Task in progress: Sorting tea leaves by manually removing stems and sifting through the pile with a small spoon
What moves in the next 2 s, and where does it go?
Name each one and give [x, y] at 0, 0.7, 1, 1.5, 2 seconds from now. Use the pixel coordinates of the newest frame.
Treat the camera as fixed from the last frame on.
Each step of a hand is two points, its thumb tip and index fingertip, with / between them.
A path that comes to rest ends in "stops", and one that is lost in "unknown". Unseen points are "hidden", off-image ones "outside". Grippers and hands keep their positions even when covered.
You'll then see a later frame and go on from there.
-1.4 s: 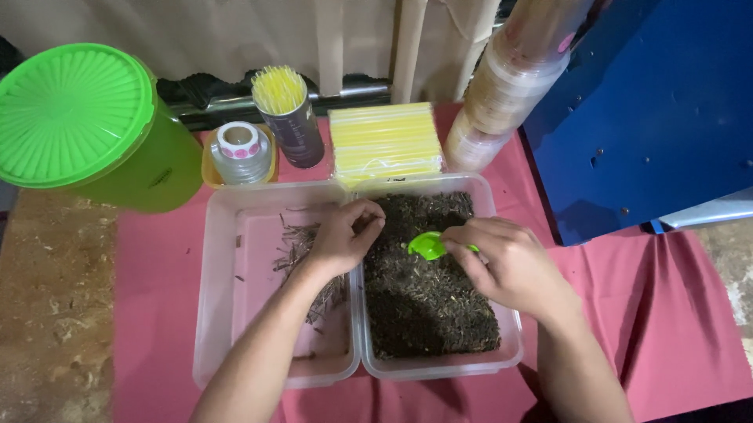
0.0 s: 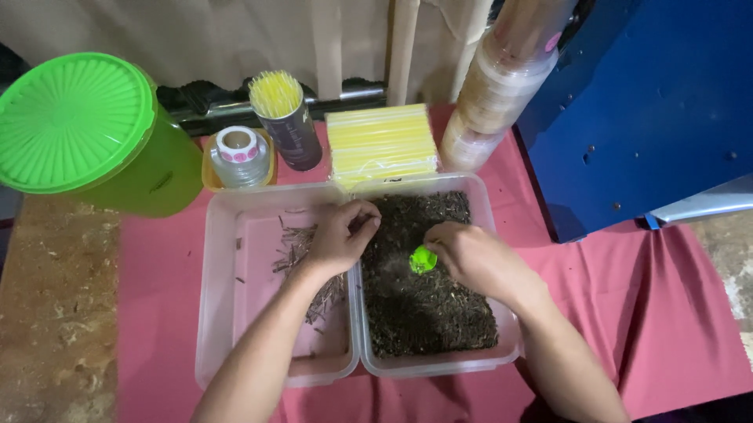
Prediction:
small green plastic spoon: [425, 258] [414, 236] [387, 282] [422, 243] [422, 252]
right hand: [429, 244]/[424, 248] [425, 231]/[421, 230] [397, 273]/[390, 275] [436, 235]/[430, 235] [424, 240]/[421, 238]

